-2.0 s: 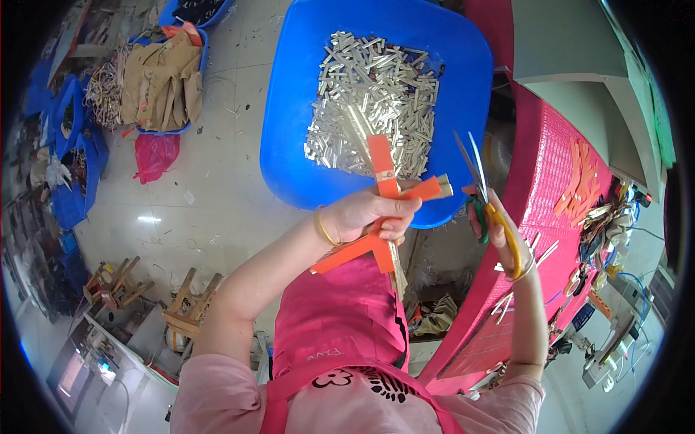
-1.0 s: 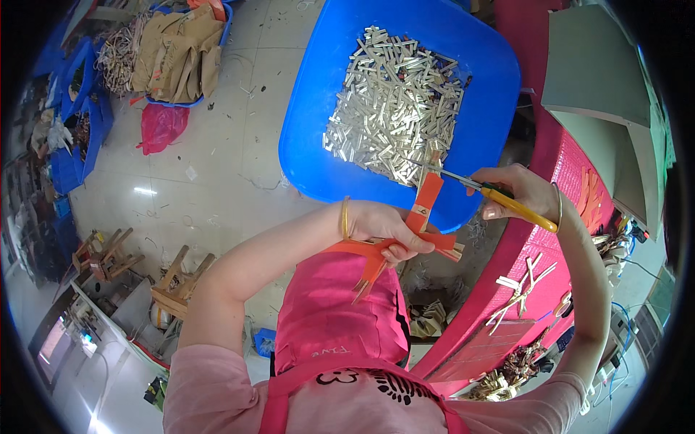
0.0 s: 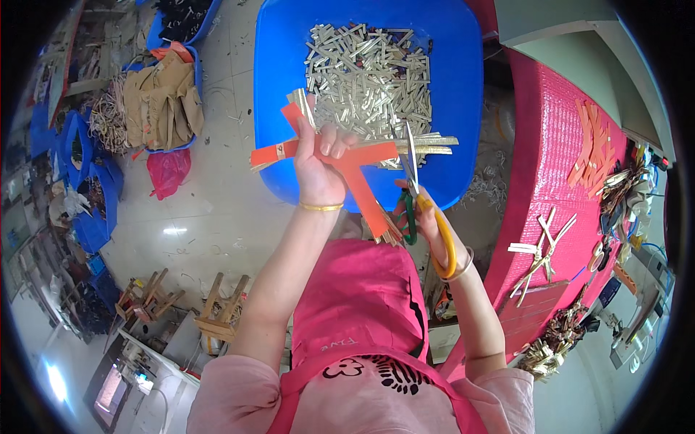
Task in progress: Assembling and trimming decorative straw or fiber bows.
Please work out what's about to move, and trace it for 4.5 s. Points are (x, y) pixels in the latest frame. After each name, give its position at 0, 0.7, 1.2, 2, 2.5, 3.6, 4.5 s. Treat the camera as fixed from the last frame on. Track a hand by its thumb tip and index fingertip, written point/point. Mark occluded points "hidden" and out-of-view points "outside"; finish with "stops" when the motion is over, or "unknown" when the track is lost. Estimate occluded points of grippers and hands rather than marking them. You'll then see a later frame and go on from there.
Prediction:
scissors with yellow and green handles: (417, 193) (435, 184) (446, 143) (476, 258) (452, 221) (461, 247) (516, 346)
orange cross-shaped template: (339, 158) (333, 156) (351, 172) (349, 207) (353, 207) (365, 189) (578, 251)
gold knotted strip bow: (341, 155) (333, 154) (353, 169) (352, 206) (357, 206) (372, 194) (577, 247)
left hand: (297, 119)/(313, 97) (293, 121)/(305, 98) (346, 196)/(365, 183) (375, 201)/(384, 207) (382, 202)/(388, 203) (373, 192)/(375, 188) (567, 247)/(578, 243)
right hand: (427, 205)/(399, 188) (424, 187)/(415, 179) (406, 171)/(420, 132) (488, 276)/(466, 229) (459, 260)/(435, 203) (450, 251)/(466, 230) (522, 333)/(529, 327)

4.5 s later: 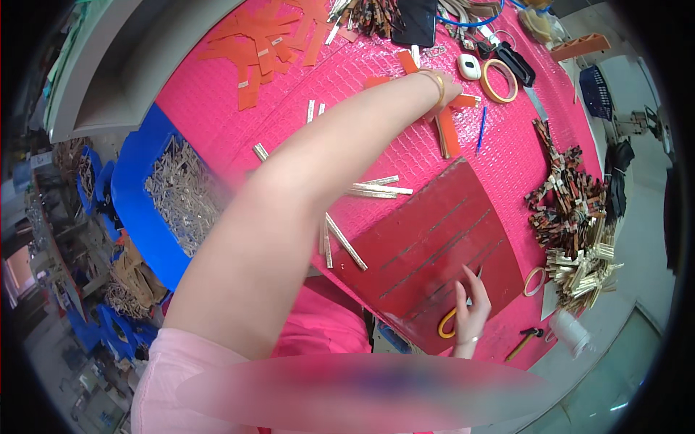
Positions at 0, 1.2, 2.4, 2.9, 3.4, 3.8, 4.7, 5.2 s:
scissors with yellow and green handles: (460, 308) (436, 326) (436, 326) (436, 326) (436, 326) (436, 326) (474, 307) (449, 316)
orange cross-shaped template: (441, 105) (384, 107) (384, 102) (279, 174) (260, 196) (241, 204) (224, 232) (150, 272)
gold knotted strip bow: (438, 102) (415, 87) stops
gold knotted strip bow: (326, 190) (302, 192) (275, 198) (298, 185) (277, 197) (266, 202) (246, 222) (172, 261)
left hand: (424, 120)/(447, 96) (300, 207)/(305, 192) (270, 178)/(284, 171) (285, 167)/(306, 161) (271, 174)/(292, 164) (261, 182)/(278, 171) (236, 197)/(248, 195) (171, 241)/(182, 244)
right hand: (457, 284)/(466, 268) (319, 203)/(307, 175) (402, 122)/(413, 105) (337, 186)/(340, 158) (302, 205)/(302, 181) (287, 213)/(281, 189) (468, 308)/(492, 292) (444, 309)/(474, 286)

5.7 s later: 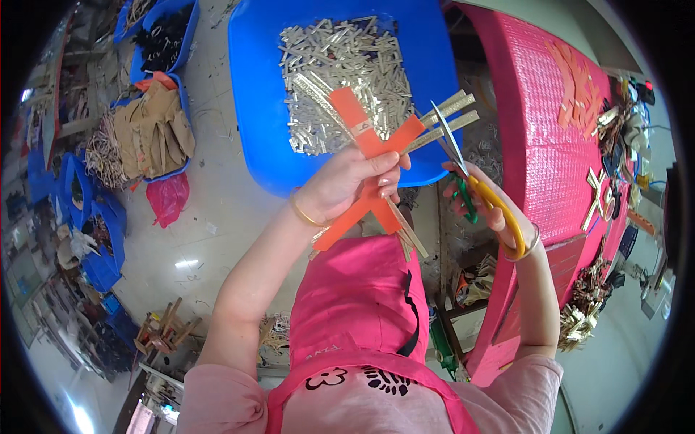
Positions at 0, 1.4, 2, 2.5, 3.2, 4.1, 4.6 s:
scissors with yellow and green handles: (467, 179) (328, 107) (397, 168) (375, 142) (377, 76) (454, 205) (429, 161)
orange cross-shaped template: (376, 168) (324, 191) (294, 117) (302, 130) (319, 142) (312, 159) (320, 171)
gold knotted strip bow: (378, 168) (327, 195) (297, 114) (304, 127) (323, 142) (314, 159) (323, 170)
left hand: (398, 154)/(407, 167) (334, 204)/(334, 222) (262, 93)/(276, 89) (268, 108)/(283, 103) (298, 159)/(324, 159) (339, 139)/(348, 148) (351, 155)/(357, 162)
right hand: (500, 217)/(452, 168) (382, 135)/(383, 129) (432, 189)/(400, 182) (384, 153)/(376, 158) (368, 121)/(376, 81) (461, 244)/(441, 193) (445, 202)/(411, 159)

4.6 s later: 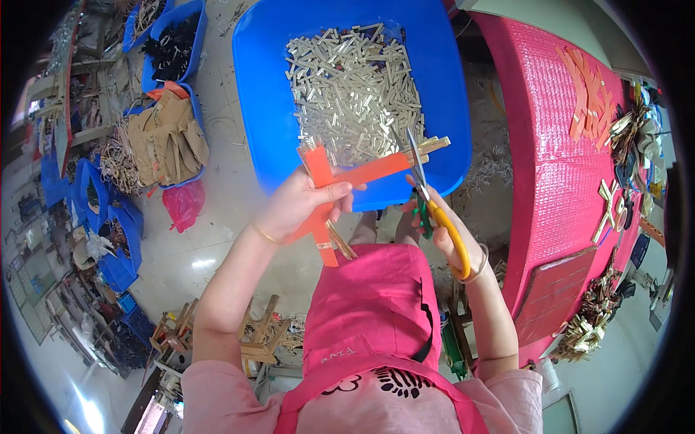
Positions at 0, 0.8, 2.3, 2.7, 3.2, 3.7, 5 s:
scissors with yellow and green handles: (425, 197) (427, 216) (558, 312) stops
orange cross-shaped template: (324, 197) (319, 202) (583, 121) (597, 100) (597, 107) stops
gold knotted strip bow: (609, 206) (609, 206) (609, 206) (609, 206) (609, 206) (606, 217) (613, 235)
gold knotted strip bow: (326, 196) (323, 203) (586, 121) (580, 114) (602, 143) (598, 202) (600, 220)
left hand: (352, 184)/(359, 189) (352, 193)/(360, 197) (585, 112)/(599, 110) (571, 127)/(569, 114) (570, 148)/(569, 134) (602, 216)/(595, 208) (606, 228)/(602, 216)
right hand: (441, 235)/(414, 182) (430, 242)/(406, 207) (603, 176)/(608, 171) (603, 122)/(607, 120) (603, 161)/(607, 155) (593, 209)/(600, 203) (612, 237)/(612, 233)

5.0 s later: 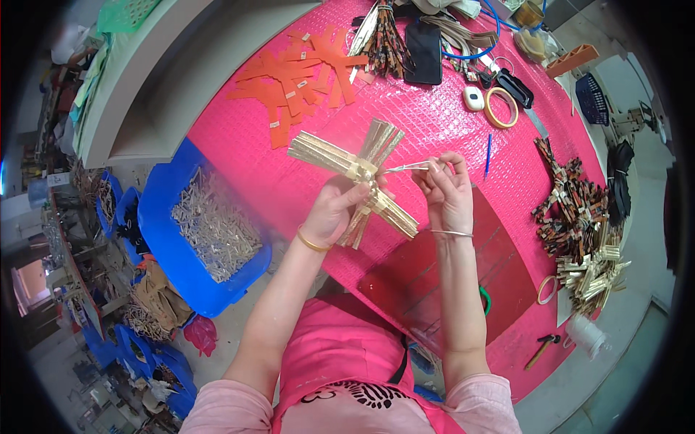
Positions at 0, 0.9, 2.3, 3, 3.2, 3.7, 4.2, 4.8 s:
gold knotted strip bow: (368, 186) (256, 277) (201, 310) (216, 294) (197, 320) (220, 269) (214, 278) (241, 289)
gold knotted strip bow: (366, 179) (254, 274) (197, 305) (214, 289) (195, 315) (219, 265) (211, 273) (240, 284)
thin rubber band: (408, 167) (305, 256) hidden (200, 385) (228, 346) (199, 382) (235, 312) (248, 307)
left hand: (366, 184)/(376, 167) (255, 301)/(276, 280) (193, 326)/(213, 303) (213, 315)/(239, 294) (186, 339)/(201, 313) (220, 293)/(226, 273) (216, 308)/(221, 287) (232, 320)/(232, 318)
right hand: (434, 165)/(438, 156) (316, 270)/(311, 250) (286, 320)/(282, 249) (245, 418)/(205, 398) (225, 387)/(219, 276) (241, 420)/(200, 392) (207, 327)/(212, 243) (243, 294)/(224, 267)

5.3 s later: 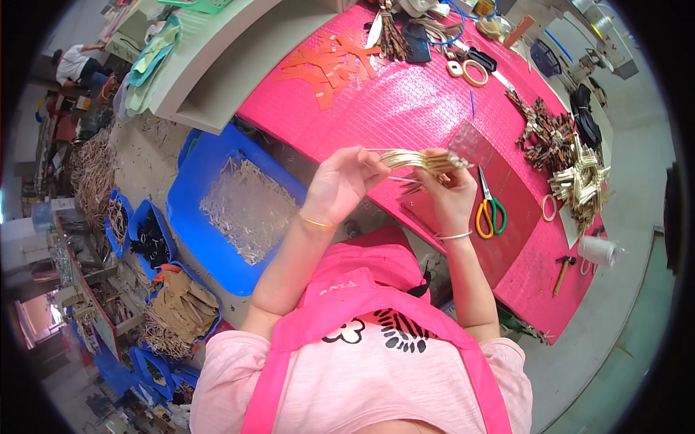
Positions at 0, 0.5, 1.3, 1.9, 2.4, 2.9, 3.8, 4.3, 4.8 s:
gold knotted strip bow: (428, 163) (458, 170) (457, 171) (447, 183) stops
gold knotted strip bow: (428, 161) (458, 167) (457, 170) (447, 183) stops
blue pen: (472, 104) (472, 104) (488, 107) (469, 161) (461, 157) (467, 155) (465, 164) (484, 170) (483, 170)
left hand: (353, 144)/(354, 159) (460, 187)/(455, 168) (442, 183)/(442, 175) (435, 168)/(430, 170) stops
right hand: (422, 167)/(429, 153) (462, 158)/(461, 148) (481, 113)/(481, 115) (454, 168)/(452, 171) (448, 165)/(449, 168) (456, 165)/(454, 171) (452, 172)/(453, 177) (475, 174)/(471, 178) (470, 174)/(468, 178)

